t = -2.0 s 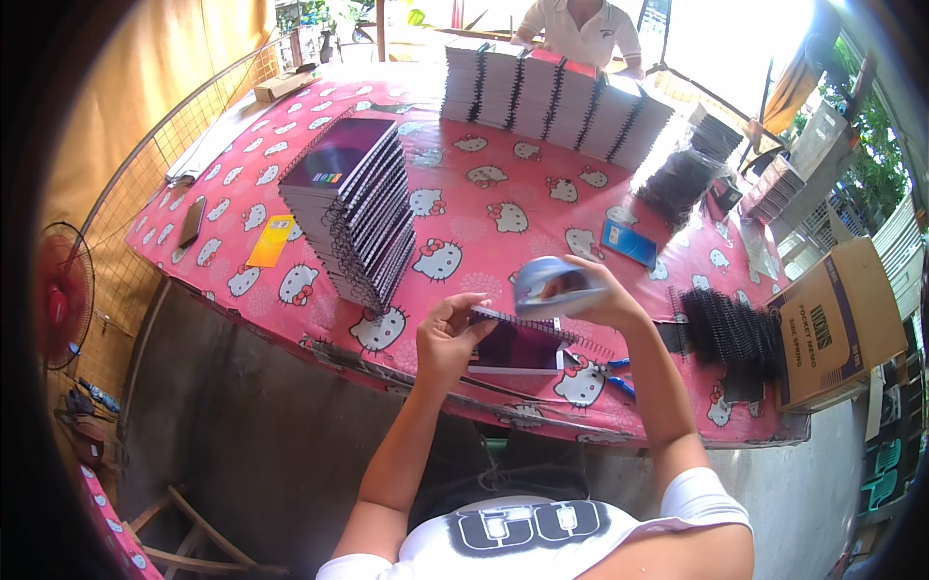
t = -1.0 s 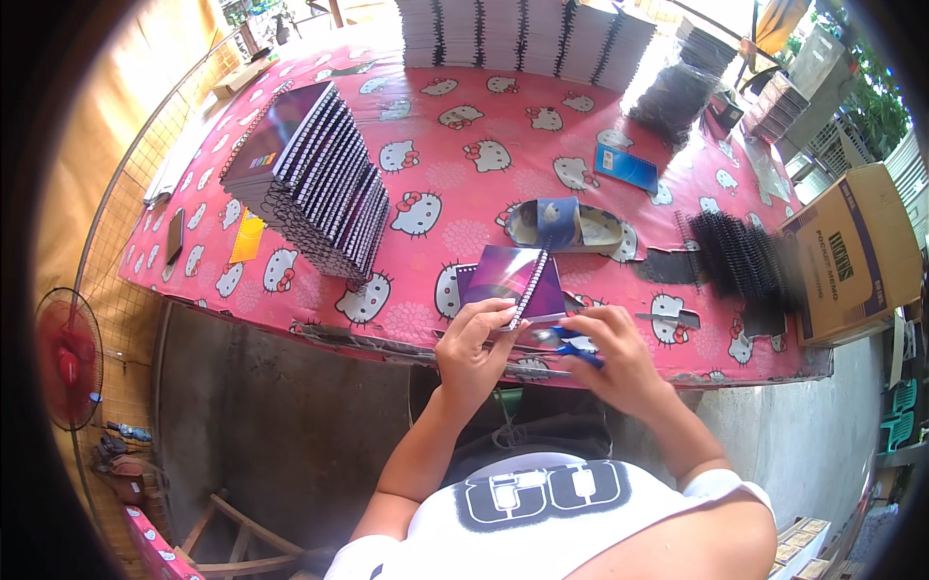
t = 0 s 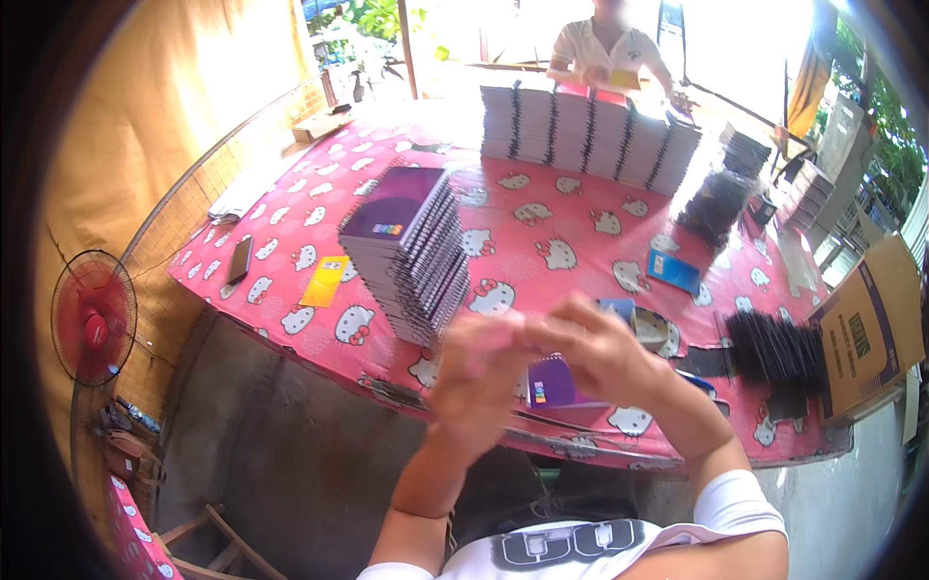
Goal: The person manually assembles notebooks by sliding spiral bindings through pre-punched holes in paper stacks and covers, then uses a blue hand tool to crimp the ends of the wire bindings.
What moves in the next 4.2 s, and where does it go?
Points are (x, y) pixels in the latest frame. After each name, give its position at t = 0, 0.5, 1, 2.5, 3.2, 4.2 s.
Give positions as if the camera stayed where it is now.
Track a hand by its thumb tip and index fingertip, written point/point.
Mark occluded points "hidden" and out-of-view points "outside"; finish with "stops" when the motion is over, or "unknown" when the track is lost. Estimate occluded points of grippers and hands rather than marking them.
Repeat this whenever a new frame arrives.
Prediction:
purple notebook: (520, 336) (412, 192) (389, 192) stops
purple notebook: (560, 386) (560, 386) (573, 371) (572, 366) (594, 372) (600, 374)
left hand: (512, 366)/(488, 311) (358, 193)/(354, 212) (433, 382)/(408, 343) (534, 342)/(540, 336) (571, 373)/(574, 352) (587, 375)/(584, 362)
right hand: (562, 345)/(523, 320) (442, 161)/(443, 146) (547, 408)/(530, 396) (580, 372)/(571, 350) (576, 386)/(590, 368) (619, 386)/(617, 371)

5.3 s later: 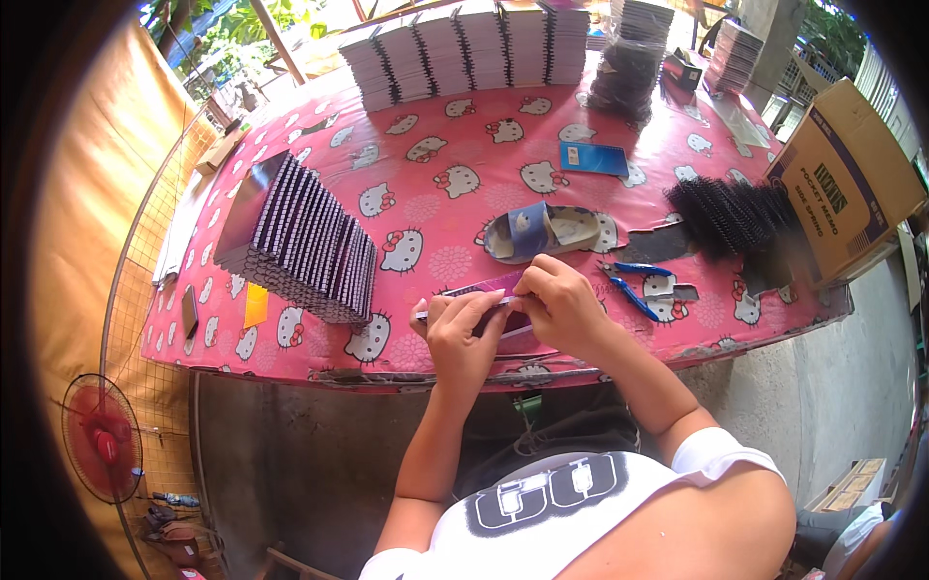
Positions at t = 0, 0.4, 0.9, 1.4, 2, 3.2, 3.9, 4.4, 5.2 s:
blue slide sandal: (541, 232) (535, 207) (564, 244) (558, 222) (512, 233) (551, 211) stops
blue-handled pliers: (630, 283) (630, 283) (630, 283) (630, 283) (630, 283) (530, 340) (611, 275) (635, 283) (635, 283)
purple notebook: (472, 306) (506, 298) (525, 296) (513, 300) (510, 296) (492, 286) (246, 199) stops
purple notebook: (511, 322) (511, 322) (511, 322) (511, 322) (511, 322) (511, 322) (511, 322) (511, 322) (490, 305)
black spiral coil: (525, 297) (575, 291) (550, 285) (526, 285) (509, 281) (502, 281) hidden hidden hidden
left hand: (509, 308)/(500, 296) (522, 300)/(511, 283) (524, 292)/(504, 277) (509, 293)/(480, 283) (479, 289)/(454, 261) (497, 319)/(488, 309) (205, 223)/(207, 241) (265, 345)/(256, 326) (422, 324)/(428, 318)
right hand: (518, 298)/(520, 292) (573, 241)/(571, 209) (582, 264)/(566, 242) (569, 259)/(557, 237) (538, 241)/(525, 227) (535, 350)/(530, 313) (616, 283)/(618, 255) (475, 337)/(464, 333) (474, 340)/(462, 333)

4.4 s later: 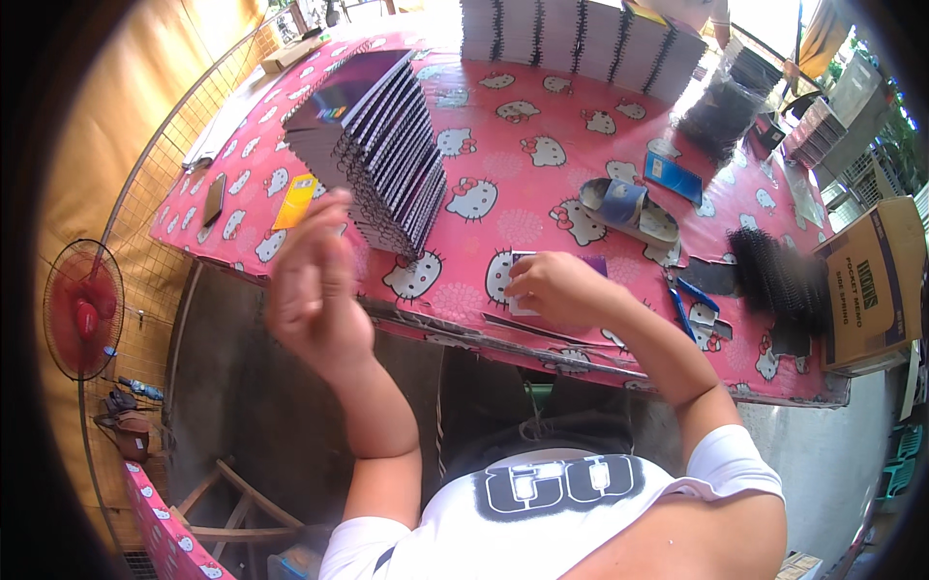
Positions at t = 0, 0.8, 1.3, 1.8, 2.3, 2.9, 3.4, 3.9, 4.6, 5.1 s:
black spiral coil: hidden hidden hidden hidden hidden (737, 241) (699, 246) (634, 271) (615, 265) (603, 265)
left hand: (332, 239)/(330, 214) (484, 275)/(490, 272) (483, 278)/(485, 267) (498, 286)/(492, 269) (536, 275)/(536, 233) (588, 265)/(584, 256) (586, 273)/(580, 260) stops
right hand: (525, 305)/(515, 299) (524, 308)/(514, 298) (524, 310)/(506, 299) (525, 300)/(510, 286) (614, 269)/(632, 234) (716, 245)/(726, 242) (701, 254)/(694, 235) (627, 274)/(624, 264) (602, 265)/(613, 257) (605, 259)/(611, 255)

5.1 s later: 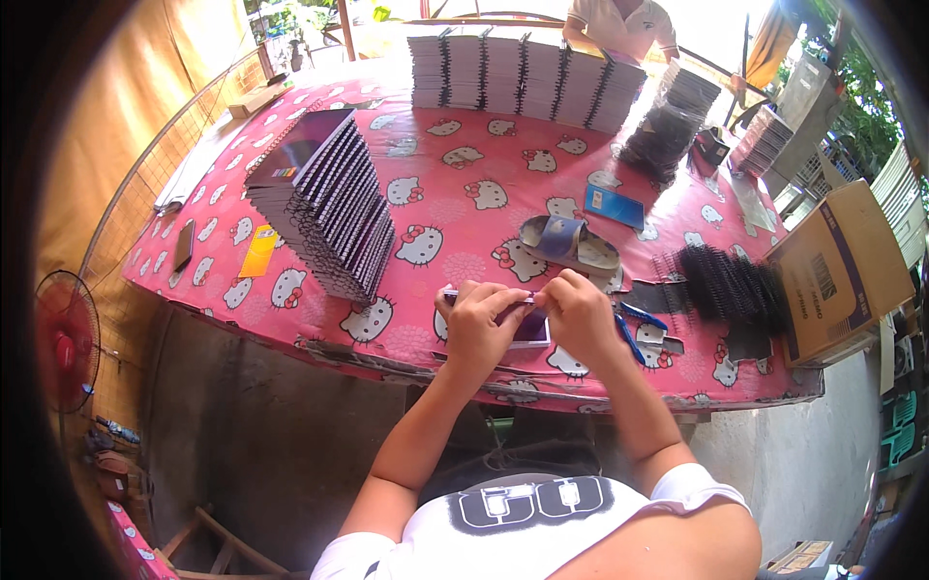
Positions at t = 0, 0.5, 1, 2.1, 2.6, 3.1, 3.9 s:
blue slide sandal: (569, 245) (611, 222) (599, 262) (547, 255) stops
blue-handled pliers: (633, 325) (633, 325) (633, 325) (625, 329) (528, 368) (627, 320) (624, 332)
purple notebook: (501, 309) (519, 314) (521, 319) (486, 305) (488, 308) (292, 138) (313, 142)
black spiral coil: (544, 297) (566, 304) (527, 299) (511, 307) (506, 308) hidden hidden
left hand: (527, 307)/(523, 295) (530, 310)/(514, 295) (515, 303)/(494, 280) (511, 340)/(502, 336) (494, 341)/(487, 339) (231, 126)/(226, 145) (242, 137)/(269, 159)
right hand: (546, 291)/(552, 287) (598, 252)/(600, 229) (583, 271)/(572, 246) (619, 344)/(636, 315) (534, 374)/(526, 359) (622, 327)/(642, 302) (341, 100)/(344, 89)

